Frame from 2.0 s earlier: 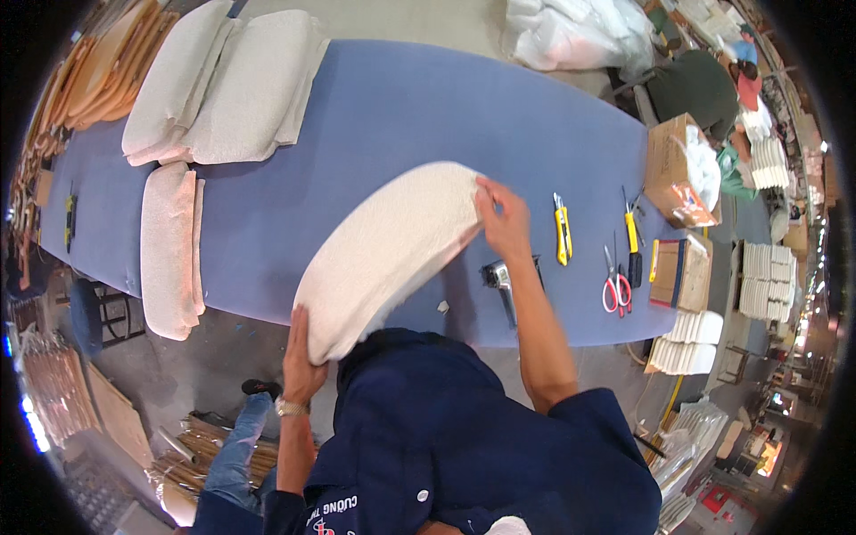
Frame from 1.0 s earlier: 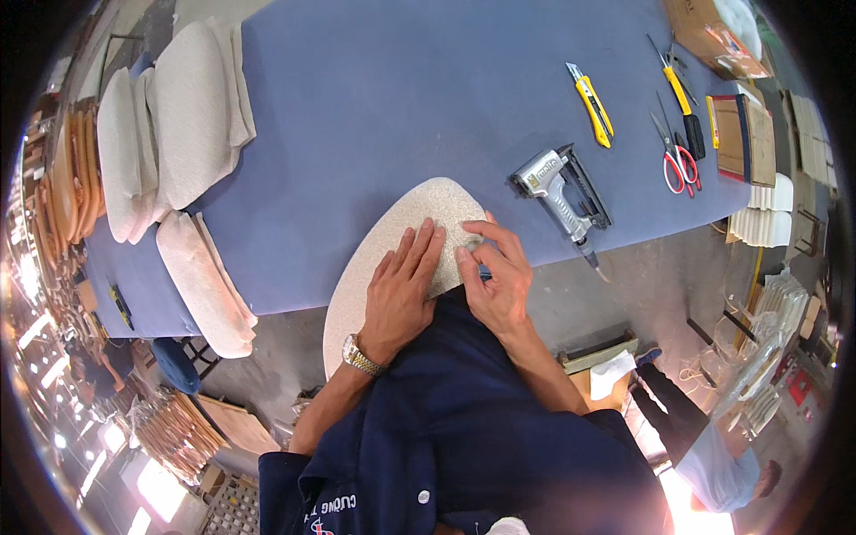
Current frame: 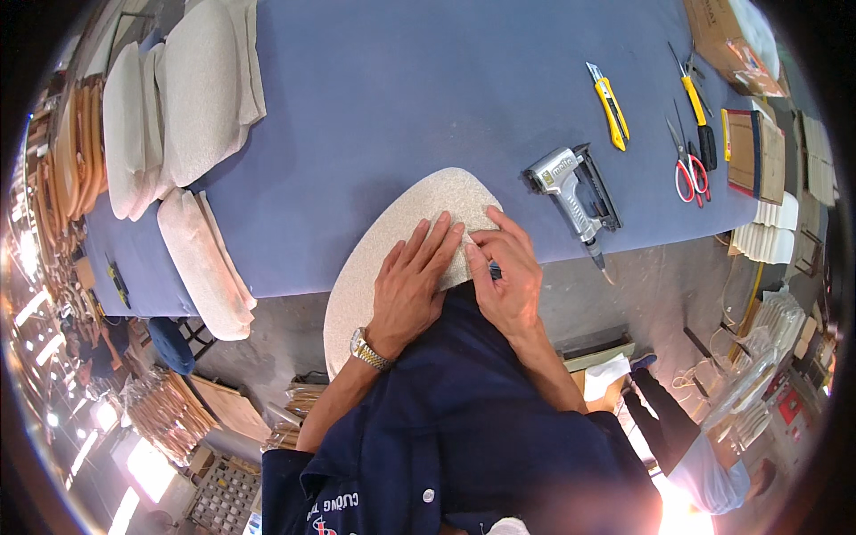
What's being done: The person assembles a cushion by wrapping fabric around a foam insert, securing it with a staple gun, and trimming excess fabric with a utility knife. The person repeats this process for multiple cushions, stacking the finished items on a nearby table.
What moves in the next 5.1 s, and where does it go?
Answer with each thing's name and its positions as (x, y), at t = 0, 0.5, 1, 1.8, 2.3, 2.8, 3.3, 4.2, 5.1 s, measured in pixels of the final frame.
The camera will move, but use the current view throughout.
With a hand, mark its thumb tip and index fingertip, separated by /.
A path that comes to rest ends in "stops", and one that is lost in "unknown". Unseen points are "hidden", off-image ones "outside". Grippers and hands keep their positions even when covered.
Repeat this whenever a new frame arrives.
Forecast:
silver pneumatic staple gun: (570, 187) (570, 187) (570, 187) (570, 187) (570, 187) (570, 187) (570, 187) (566, 181) (518, 284)
left hand: (436, 281)/(461, 226) (432, 280)/(471, 228) (418, 278)/(463, 230) (425, 282)/(453, 234) (429, 281)/(464, 235) (430, 278)/(456, 221) (467, 244)/(447, 186) (475, 244)/(460, 187) (465, 258)/(460, 189)
right hand: (470, 250)/(476, 254) (480, 248)/(485, 261) (468, 248)/(476, 259) (469, 250)/(472, 258) (473, 252)/(478, 264) (469, 239)/(477, 256) (472, 237)/(471, 253) (561, 200)/(578, 171) (531, 309)/(514, 251)

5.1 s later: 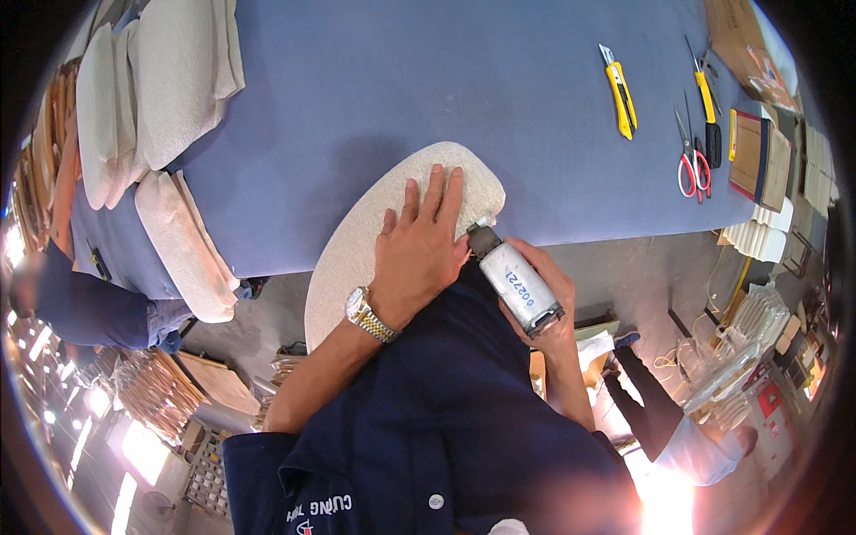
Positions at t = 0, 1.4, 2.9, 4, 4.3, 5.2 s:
silver pneumatic staple gun: (516, 281) (502, 289) (488, 280) (473, 280) (470, 297) (472, 266)
left hand: (457, 244)/(455, 171) (440, 247)/(427, 176) (438, 242)/(437, 168) (419, 243)/(408, 173) (420, 243)/(405, 178) (410, 248)/(394, 192)
right hand: (530, 311)/(511, 241) (497, 313)/(500, 239) (471, 283)/(485, 233) (466, 289)/(471, 234) (463, 307)/(465, 244) (462, 268)/(471, 218)

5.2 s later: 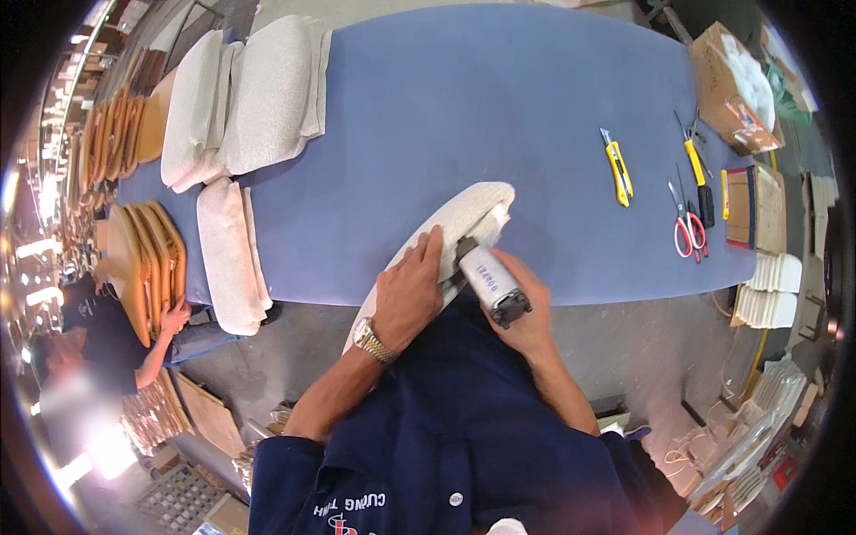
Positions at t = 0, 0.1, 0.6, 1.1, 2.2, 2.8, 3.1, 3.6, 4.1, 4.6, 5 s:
curved beige fabric-covered cushion: (421, 261) (456, 239) (486, 254) (472, 239) stops
silver pneumatic staple gun: (491, 281) (535, 262) (575, 263) (567, 266) (567, 282) (559, 288) (556, 286) (555, 287) (549, 279) (545, 298) (544, 292)
left hand: (440, 279)/(435, 229) (487, 254)/(477, 207) (502, 204)/(498, 184) (518, 253)/(507, 193) (516, 262)/(505, 199) (519, 263)/(507, 200) (515, 257)/(503, 195) (519, 263)/(511, 193) (496, 257)/(485, 208) (494, 274)/(478, 215) (494, 275)/(480, 215)
right hand: (482, 294)/(493, 250) (518, 274)/(533, 234) (552, 275)/(562, 245) (546, 277)/(559, 240) (550, 294)/(557, 253) (541, 301)/(547, 258) (535, 301)/(545, 262) (533, 303)/(540, 259) (527, 291)/(536, 256) (525, 308)/(536, 270) (522, 305)/(531, 265)

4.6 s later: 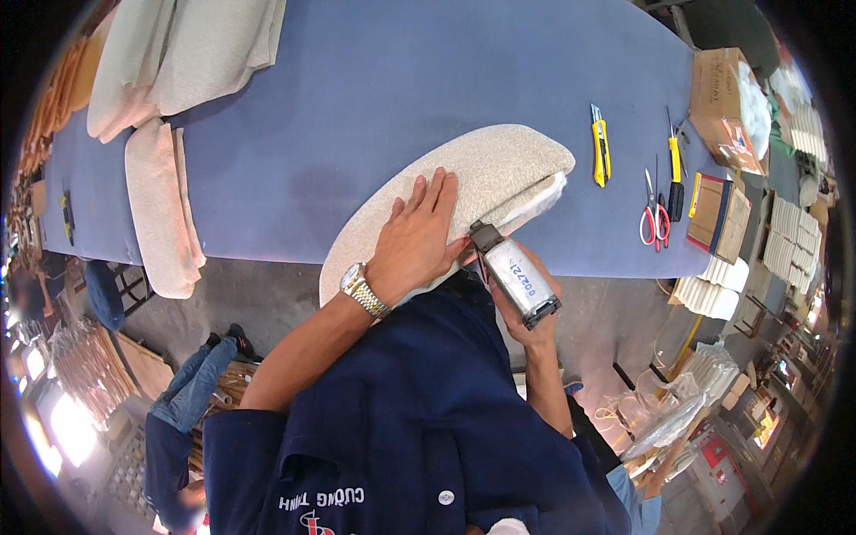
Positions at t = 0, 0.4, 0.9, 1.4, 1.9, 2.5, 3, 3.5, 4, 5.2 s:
silver pneumatic staple gun: (515, 276) (515, 271) (511, 275) (502, 286) (495, 272) (488, 274) (488, 288) (483, 291) (479, 300) (501, 289)
left hand: (460, 242)/(448, 175) (458, 242)/(450, 175) (459, 245)/(452, 177) (445, 247)/(453, 174) (439, 224)/(444, 161) (436, 256)/(424, 187) (430, 262)/(421, 194) (427, 261)/(417, 193) (424, 264)/(422, 194) (415, 239)/(415, 196)
right hand: (492, 284)/(507, 244) (490, 282)/(504, 240) (487, 286)/(499, 242) (482, 298)/(492, 252) (474, 283)/(486, 243) (470, 283)/(482, 244) (468, 293)/(479, 250) (466, 297)/(476, 259) (464, 305)/(473, 266) (475, 291)/(487, 255)

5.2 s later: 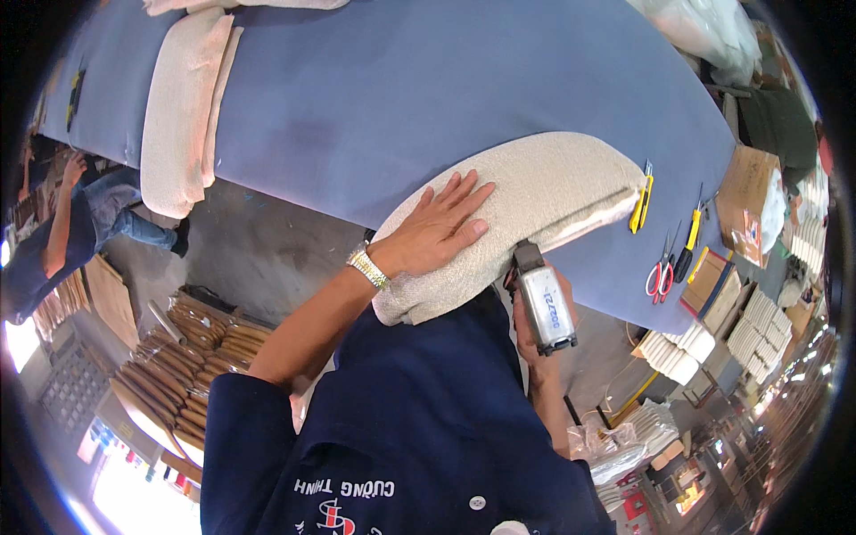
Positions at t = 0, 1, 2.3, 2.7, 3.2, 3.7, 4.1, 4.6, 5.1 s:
curved beige fabric-covered cushion: (502, 211) (510, 194) (507, 193) (507, 200) (507, 196) (508, 197) stops
silver pneumatic staple gun: (543, 300) (524, 295) (510, 295) (502, 310) (501, 313) (490, 315) (486, 322) (485, 312) (492, 293)
left hand: (483, 228)/(486, 185) (469, 260)/(484, 187) (451, 266)/(462, 191) (447, 272)/(461, 197) (444, 269)/(460, 196) (446, 275)/(462, 200) (444, 272)/(462, 198) (451, 275)/(470, 194) (452, 262)/(450, 185)
right hand: (517, 295)/(539, 264) (504, 301)/(522, 260) (496, 301)/(515, 264) (492, 313)/(506, 274) (485, 317)/(506, 271) (477, 321)/(493, 277) (476, 328)/(490, 284) (465, 318)/(485, 276) (472, 303)/(489, 263)

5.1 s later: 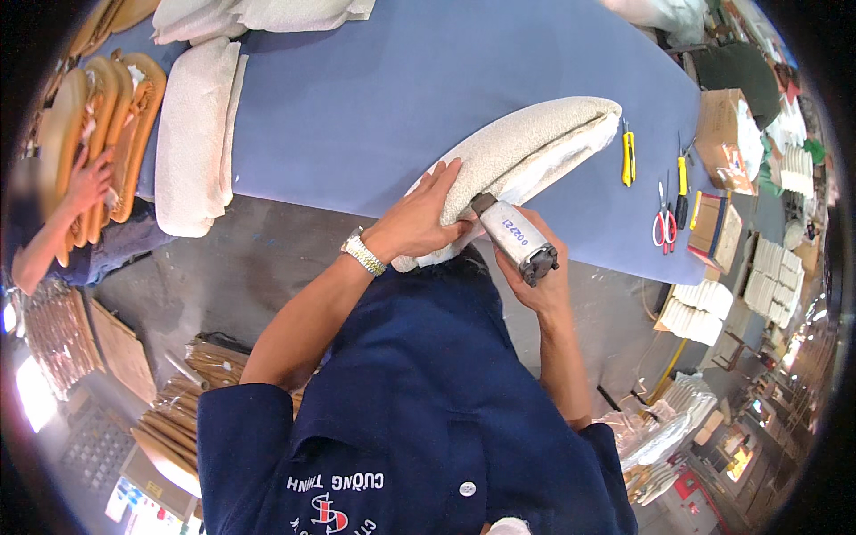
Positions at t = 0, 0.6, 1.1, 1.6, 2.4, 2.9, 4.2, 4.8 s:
curved beige fabric-covered cushion: (506, 163) (499, 165) (498, 162) (492, 161) (489, 159) (489, 156) (484, 167) (490, 173)
silver pneumatic staple gun: (514, 238) (510, 254) (514, 258) (512, 256) (500, 257) (497, 254) (480, 269) (479, 282)
left hand: (469, 226)/(454, 160) (459, 232)/(454, 164) (460, 234)/(458, 165) (462, 242)/(459, 168) (446, 239)/(440, 169) (445, 235)/(439, 166) (439, 251)/(431, 180) (435, 258)/(437, 186)
right hand: (497, 253)/(504, 211) (492, 263)/(502, 224) (492, 271)/(502, 227) (493, 272)/(497, 230) (478, 272)/(485, 228) (475, 272)/(484, 225) (460, 282)/(468, 238) (463, 294)/(466, 253)

